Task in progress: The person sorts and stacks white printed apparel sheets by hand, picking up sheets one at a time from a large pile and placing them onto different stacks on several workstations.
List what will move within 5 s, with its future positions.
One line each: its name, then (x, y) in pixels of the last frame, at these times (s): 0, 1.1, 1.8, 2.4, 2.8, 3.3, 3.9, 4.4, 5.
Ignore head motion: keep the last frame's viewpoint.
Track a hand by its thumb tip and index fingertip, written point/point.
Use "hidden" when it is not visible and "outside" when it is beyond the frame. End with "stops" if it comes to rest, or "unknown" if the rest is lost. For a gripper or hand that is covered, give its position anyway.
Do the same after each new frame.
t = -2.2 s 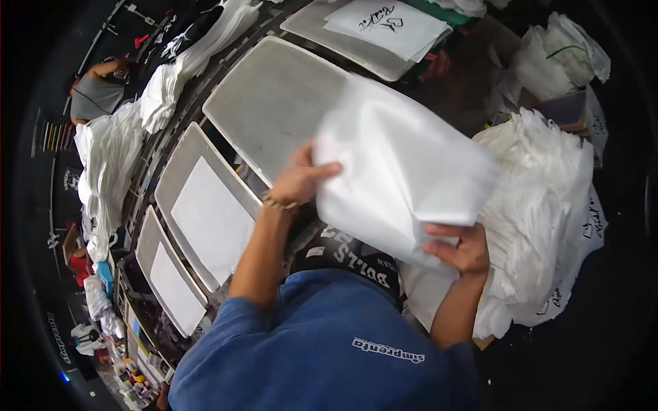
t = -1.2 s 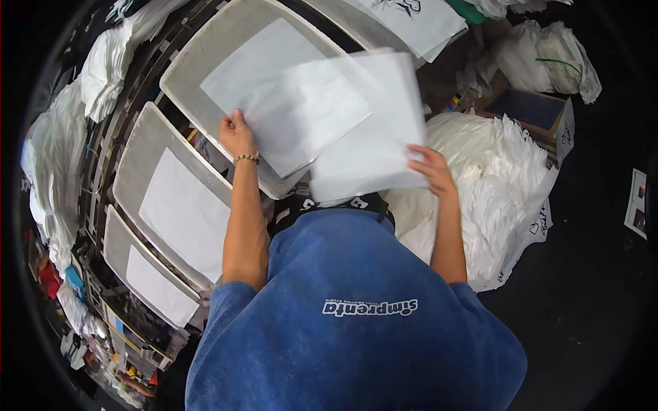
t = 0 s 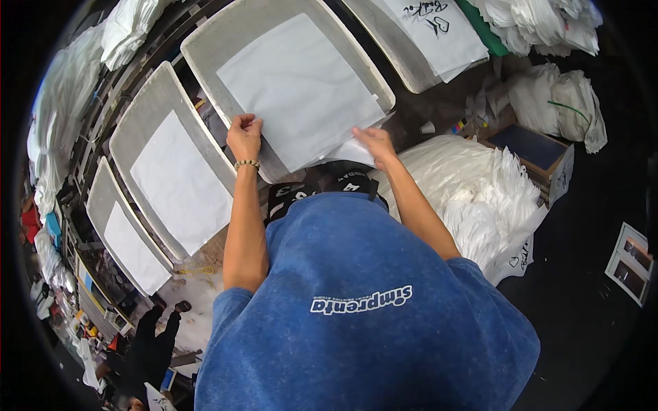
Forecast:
blank white sheet: (300, 90) (298, 88) (297, 86) (300, 87) (286, 83) (286, 83) (286, 83) (286, 83) hidden
blank white sheet: (352, 153) (358, 153) (359, 154) (364, 159) (363, 156) (356, 151) (264, 274) (219, 318) (190, 271)
left hand: (259, 117)/(252, 115) (260, 118)/(250, 114) (269, 110)/(258, 103) (319, 57)/(301, 37) (277, 66)/(249, 53) (300, 109)/(278, 99) (262, 287)/(257, 284) (246, 312)/(248, 310) (194, 274)/(197, 276)
right hand: (354, 128)/(353, 133) (356, 131)/(357, 138) (357, 132)/(357, 141) (359, 138)/(359, 146) (360, 135)/(362, 142) (365, 147)/(367, 144) (267, 262)/(257, 257) (216, 313)/(212, 310) (199, 276)/(196, 270)

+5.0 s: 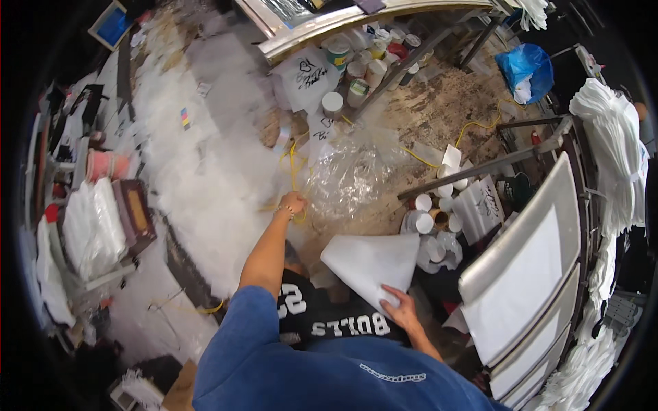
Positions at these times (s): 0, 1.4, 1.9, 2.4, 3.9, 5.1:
blank white sheet: (373, 263) (323, 266) (237, 189) (203, 122) (144, 156) (112, 166)
white sheet with black logo: (323, 129) (192, 184) (120, 160) (92, 158) (92, 207) (87, 230)
left hand: (307, 198)/(299, 200) (152, 181)/(151, 175) (86, 163)/(88, 158) (68, 144)/(68, 144) (83, 240)/(85, 239) (107, 246)/(111, 245)
right hand: (381, 300)/(383, 285) (339, 285)/(342, 265) (258, 192)/(261, 172) (217, 112)/(217, 103) (141, 147)/(147, 143) (111, 149)/(114, 145)

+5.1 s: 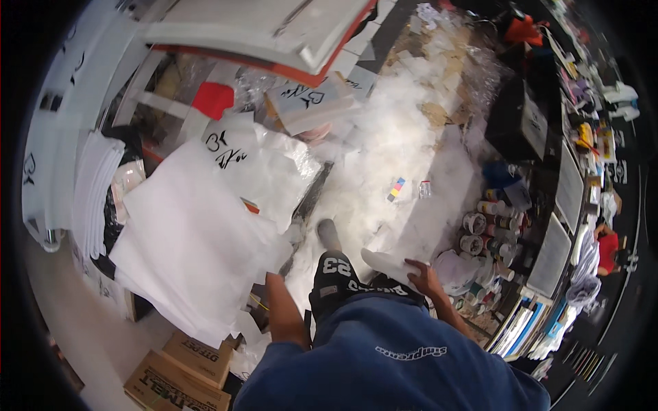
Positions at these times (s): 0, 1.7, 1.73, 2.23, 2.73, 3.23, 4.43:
blank white sheet: (389, 266) (563, 191) (561, 191) (555, 178) (557, 186) stops
blank white sheet: hidden hidden hidden (513, 178) (535, 155) (539, 158) (541, 157)
left hand: (259, 227)/(262, 226) (560, 170)/(560, 173) (558, 168)/(559, 170) (565, 170)/(566, 171) (562, 171)/(562, 169) (565, 187)/(565, 185) (566, 185)/(566, 183)
right hand: (410, 274)/(408, 259) (543, 214)/(542, 221) (541, 211)/(540, 217) (517, 183)/(513, 185) (543, 172)/(533, 171) (543, 174)/(538, 170) (545, 172)/(540, 169)

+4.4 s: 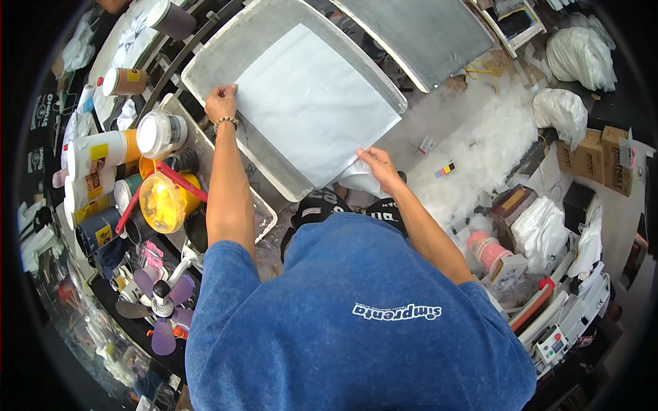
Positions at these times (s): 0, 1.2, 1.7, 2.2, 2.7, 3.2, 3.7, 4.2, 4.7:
blank white sheet: (362, 178) (389, 162) (533, 119) (443, 38) (429, 29) (429, 25) (427, 22) (428, 23) (437, 21)
left hand: (235, 84)/(227, 87) (370, 86)/(361, 59) (473, 107)/(475, 98) outside outside outside outside (348, 3)/(340, 1) outside
right hand: (359, 148)/(356, 154) (402, 173)/(398, 158) (527, 142)/(524, 123) (478, 72)/(476, 71) (463, 67)/(464, 70) stops

